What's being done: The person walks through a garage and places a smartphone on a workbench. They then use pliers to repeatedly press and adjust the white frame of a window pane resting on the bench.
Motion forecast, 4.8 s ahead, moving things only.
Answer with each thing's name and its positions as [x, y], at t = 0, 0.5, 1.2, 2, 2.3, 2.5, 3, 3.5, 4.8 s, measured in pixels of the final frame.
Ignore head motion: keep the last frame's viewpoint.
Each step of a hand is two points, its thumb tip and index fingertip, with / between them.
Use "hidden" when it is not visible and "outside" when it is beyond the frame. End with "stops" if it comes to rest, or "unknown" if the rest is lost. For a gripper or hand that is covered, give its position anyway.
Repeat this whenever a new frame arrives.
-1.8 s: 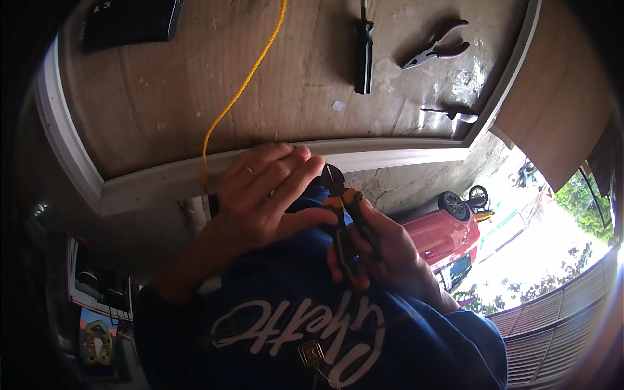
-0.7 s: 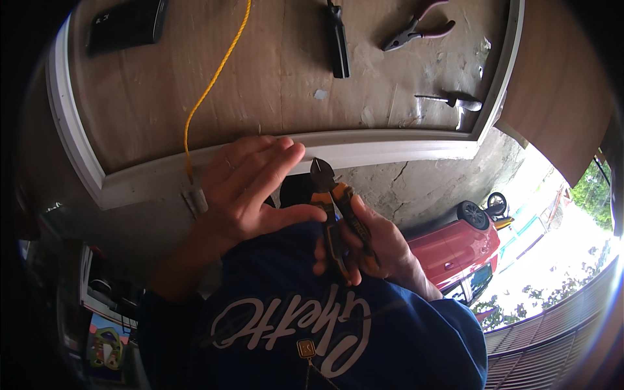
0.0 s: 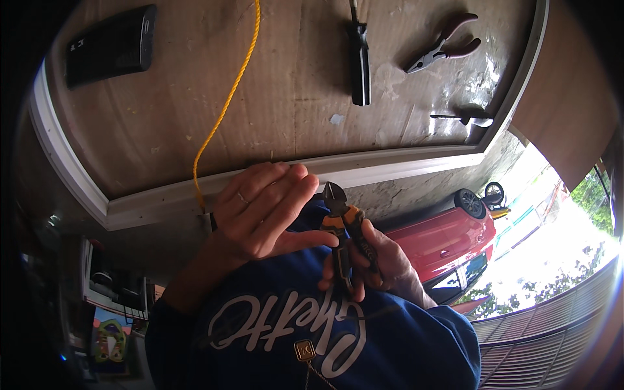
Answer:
orange and black cutting pliers: [344, 226] [341, 226] [336, 221] [327, 208] [328, 214] [320, 200] [357, 232] [437, 206] [456, 189]
left hand: [331, 235]/[310, 177] [331, 235]/[306, 176] [324, 228]/[310, 179] [321, 218]/[303, 174] [323, 221]/[300, 172] [322, 223]/[298, 171] [326, 253]/[302, 185] [430, 212]/[443, 194] [458, 191]/[467, 148]
right hand: [371, 215]/[325, 238] [367, 213]/[318, 231] [359, 212]/[334, 251] [357, 202]/[316, 230] [355, 204]/[316, 238] [350, 193]/[313, 230] [365, 242]/[354, 235] [453, 213]/[420, 225] [472, 180]/[462, 214]

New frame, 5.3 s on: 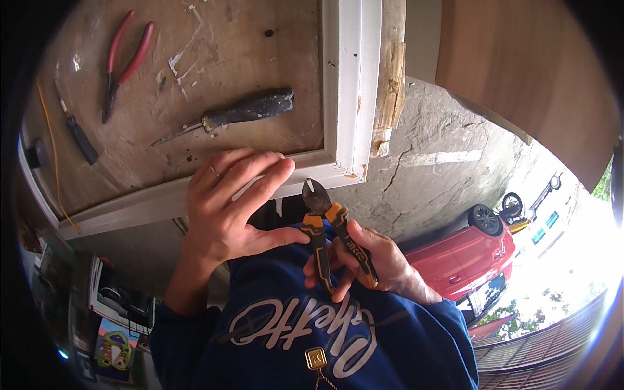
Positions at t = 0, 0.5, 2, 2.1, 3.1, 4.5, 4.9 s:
right hand: [353, 214]/[308, 240] [359, 211]/[333, 254] [360, 205]/[341, 253] [360, 205]/[342, 253] [358, 202]/[324, 244] [362, 209]/[356, 260] [357, 205]/[325, 247]

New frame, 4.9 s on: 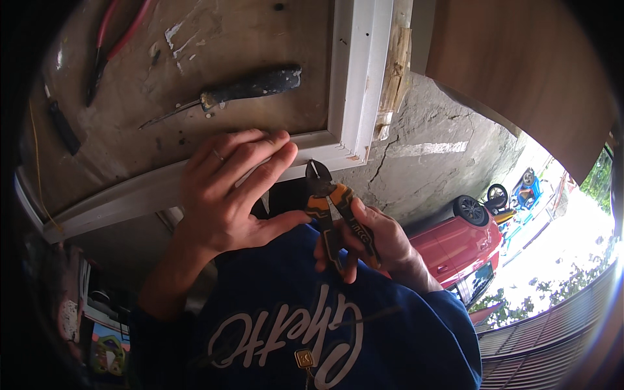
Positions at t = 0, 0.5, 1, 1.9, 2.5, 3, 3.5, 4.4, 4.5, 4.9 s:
orange and black cutting pliers: [332, 209] [326, 199] [325, 210] [313, 193] [316, 201] [343, 215] [462, 100] [418, 87] stops
left hand: [308, 211]/[286, 145] [307, 205]/[288, 142] [304, 212]/[289, 142] [287, 194]/[287, 142] [292, 201]/[285, 141] [304, 223]/[281, 139] [353, 134]/[342, 98] [313, 115]/[289, 115] [321, 114]/[297, 114] [332, 117]/[320, 115]
right hand: [357, 192]/[324, 237] [350, 186]/[335, 235] [352, 192]/[303, 215] [344, 189]/[333, 222] [350, 185]/[290, 209] [385, 201]/[319, 244] [466, 108]/[458, 116] [433, 47]/[407, 125] [432, 46]/[416, 132] [444, 45]/[458, 140]

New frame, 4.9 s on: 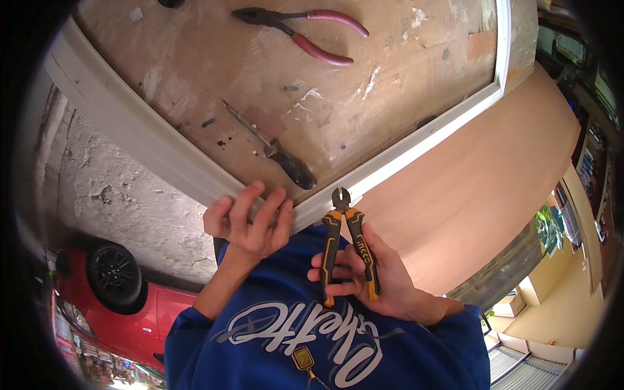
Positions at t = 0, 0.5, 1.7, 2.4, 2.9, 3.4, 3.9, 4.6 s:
orange and black cutting pliers: [344, 231] [351, 231] [420, 201] [436, 165] [441, 166] [419, 196] outside outside
left hand: [281, 203]/[278, 197] [283, 206]/[281, 198] [376, 131]/[376, 168] [411, 144]/[389, 170] [403, 143]/[384, 165] [369, 150]/[355, 178] [401, 138]/[391, 175] [418, 164]/[397, 177]
right hand: [372, 220]/[350, 266] [372, 218]/[368, 263] [436, 201]/[418, 216] [448, 154]/[465, 193] [460, 154]/[454, 195] [437, 203]/[425, 204] outside outside

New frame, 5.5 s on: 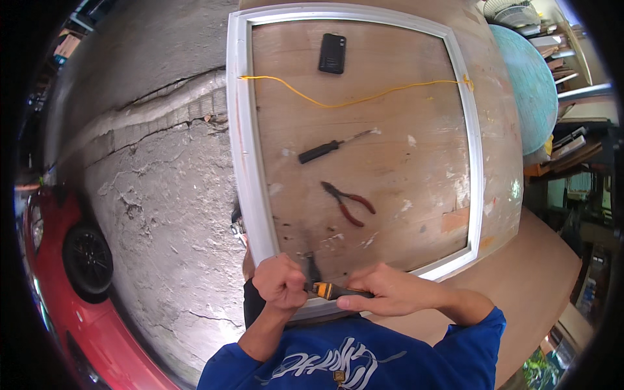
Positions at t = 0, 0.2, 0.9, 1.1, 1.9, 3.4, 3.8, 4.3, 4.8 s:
orange and black cutting pliers: [333, 291] [264, 282] [425, 96] [445, 59] [432, 38] outside [160, 79] [163, 276] [301, 380]
left hand: [301, 269]/[297, 279] [189, 224]/[199, 253] [172, 148]/[158, 170] [198, 92]/[173, 108] [271, 35]/[245, 29] outside [149, 35]/[159, 47] [153, 202]/[158, 202] [179, 222]/[181, 227]
right hand: [341, 304]/[363, 301] [266, 296]/[288, 303] [413, 101]/[433, 126] [442, 63]/[460, 75] [434, 41]/[451, 42] outside [155, 71]/[170, 100] [162, 293]/[182, 316] [299, 385]/[287, 388]

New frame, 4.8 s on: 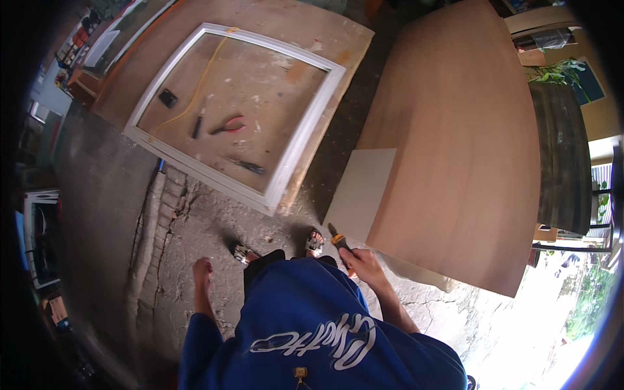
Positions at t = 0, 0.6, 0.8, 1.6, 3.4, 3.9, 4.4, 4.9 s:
orange and black cutting pliers: [341, 245] [411, 177] [406, 156] [370, 123] [314, 175] stops
left hand: [204, 259]/[208, 261] [347, 143]/[350, 151] [355, 111]/[350, 114] [326, 154]/[323, 166] [295, 178]/[281, 171] stops
right hand: [341, 249]/[347, 265] [411, 181]/[410, 195] [408, 162]/[410, 175] [376, 126]/[382, 140] [319, 162]/[328, 173] [319, 160]/[322, 172] [318, 159]/[326, 166] [315, 158]/[326, 166]

